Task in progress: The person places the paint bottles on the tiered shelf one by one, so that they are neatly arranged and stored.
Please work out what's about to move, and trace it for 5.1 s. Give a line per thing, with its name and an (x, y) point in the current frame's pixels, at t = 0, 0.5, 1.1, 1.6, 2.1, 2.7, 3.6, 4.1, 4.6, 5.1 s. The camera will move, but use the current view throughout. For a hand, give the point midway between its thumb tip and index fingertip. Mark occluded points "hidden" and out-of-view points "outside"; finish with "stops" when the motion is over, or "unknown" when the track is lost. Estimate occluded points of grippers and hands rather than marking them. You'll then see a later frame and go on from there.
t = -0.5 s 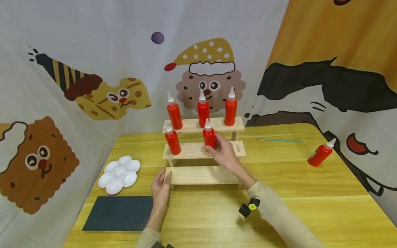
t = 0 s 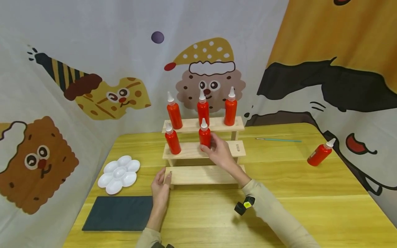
red paint bottle with white nozzle: (320, 154) (320, 154) (320, 154) (320, 154) (320, 154) (320, 152) (316, 151) (307, 145) (292, 140) (268, 137)
right hand: (203, 141) (214, 142) (271, 134) (325, 130) (340, 146) (324, 157) (319, 156) (308, 150) (291, 145) (268, 142)

